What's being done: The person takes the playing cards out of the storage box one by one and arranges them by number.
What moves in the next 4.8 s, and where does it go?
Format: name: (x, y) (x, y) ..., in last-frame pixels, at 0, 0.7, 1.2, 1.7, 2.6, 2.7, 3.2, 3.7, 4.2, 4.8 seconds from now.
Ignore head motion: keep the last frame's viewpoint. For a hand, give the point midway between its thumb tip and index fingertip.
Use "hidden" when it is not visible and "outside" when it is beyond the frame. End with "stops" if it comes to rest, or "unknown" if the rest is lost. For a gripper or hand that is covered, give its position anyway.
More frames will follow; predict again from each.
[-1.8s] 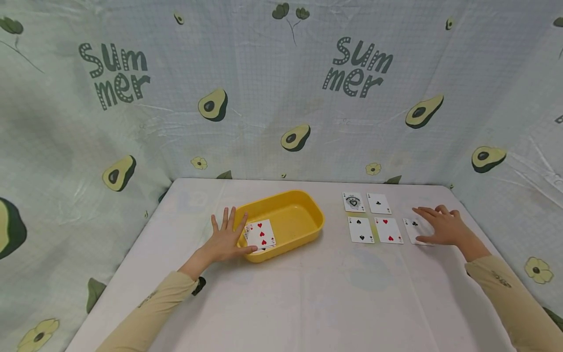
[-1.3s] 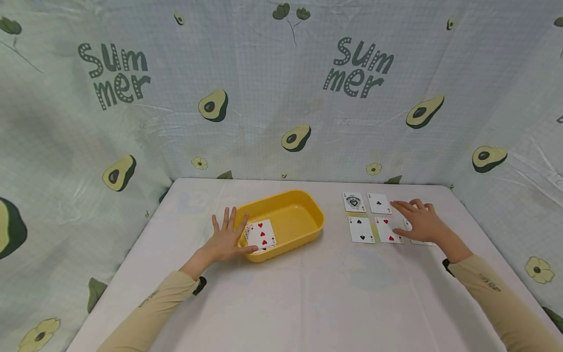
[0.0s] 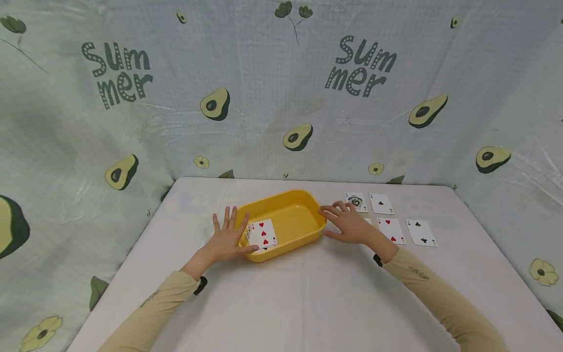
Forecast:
three of hearts playing card: (264, 234) (264, 234) (264, 234) (264, 234) (264, 234) (264, 233) (264, 230) (267, 225) (269, 222) (279, 220)
right hand: (317, 222) (285, 227) (267, 228) (258, 235) (262, 236) (262, 235) (262, 229) (265, 225) (269, 221) (279, 218)

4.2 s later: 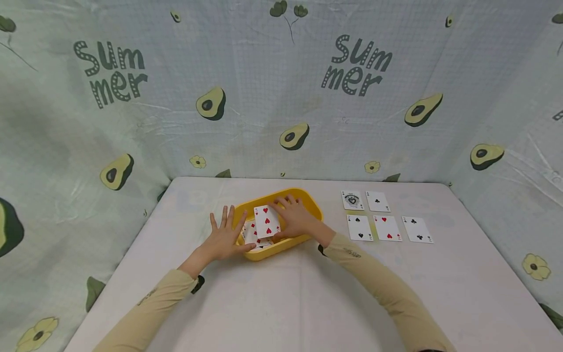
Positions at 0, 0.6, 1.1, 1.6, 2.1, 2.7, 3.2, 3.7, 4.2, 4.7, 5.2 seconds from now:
three of hearts playing card: (267, 221) (276, 220) (290, 216) (309, 221) (326, 233) (346, 250) (355, 262) (367, 265) stops
right hand: (266, 220) (276, 217) (290, 215) (310, 220) (327, 233) (347, 250) (357, 261) (368, 265) (372, 265) (372, 266) (368, 261)

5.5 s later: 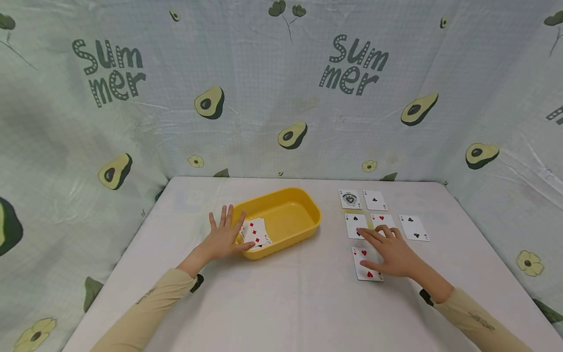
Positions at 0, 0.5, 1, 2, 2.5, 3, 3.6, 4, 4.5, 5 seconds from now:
right hand: (355, 247) (334, 233) (315, 225) (280, 224) (266, 224) (255, 227) (253, 232) (257, 236) (257, 236) (258, 227)

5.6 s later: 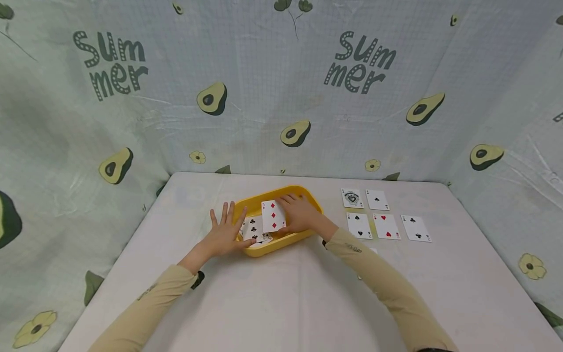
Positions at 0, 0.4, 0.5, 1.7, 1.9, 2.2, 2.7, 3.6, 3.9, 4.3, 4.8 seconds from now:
three of diamonds playing card: (274, 216) (288, 210) (293, 210) (350, 227) (358, 232) (370, 239) (384, 256) (399, 262) stops
right hand: (272, 216) (289, 209) (293, 209) (349, 228) (358, 232) (370, 241) (384, 258) (398, 264) (399, 264) (398, 263) (383, 251)

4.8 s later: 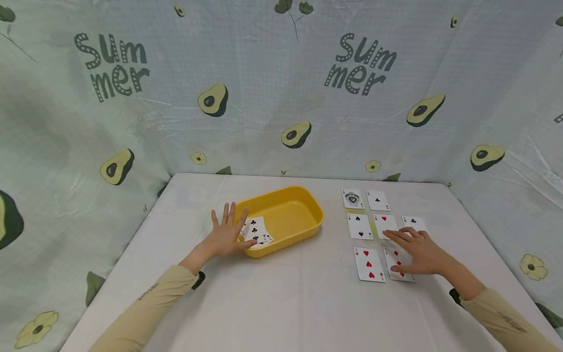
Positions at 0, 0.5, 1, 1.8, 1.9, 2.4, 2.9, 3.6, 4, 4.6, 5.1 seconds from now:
three of clubs playing card: (254, 230) (254, 230) (254, 230) (254, 230) (254, 230) (254, 230) (254, 230) (257, 231) (259, 231) (262, 227) (269, 221)
right hand: (383, 252) (361, 241) (328, 230) (280, 217) (276, 217) (260, 223) (254, 230) (259, 235) (257, 230) (261, 226) (268, 221)

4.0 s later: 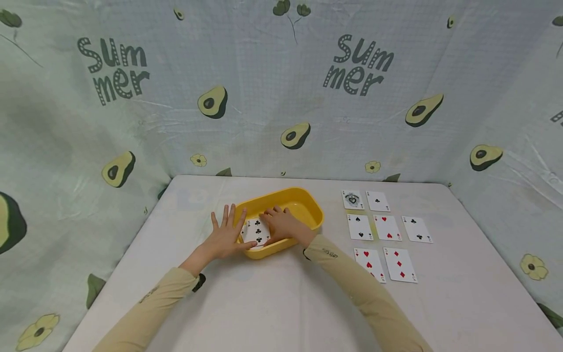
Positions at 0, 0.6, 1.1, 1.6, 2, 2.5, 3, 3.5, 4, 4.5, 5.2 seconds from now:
three of clubs playing card: (259, 232) (262, 228) (269, 221) (279, 216) (291, 211) (315, 214) (348, 230) (374, 245) (404, 262) (422, 267) (433, 264)
right hand: (257, 231) (261, 227) (268, 222) (280, 215) (292, 211) (316, 213) (348, 229) (375, 244) (405, 261) (422, 267) (432, 265)

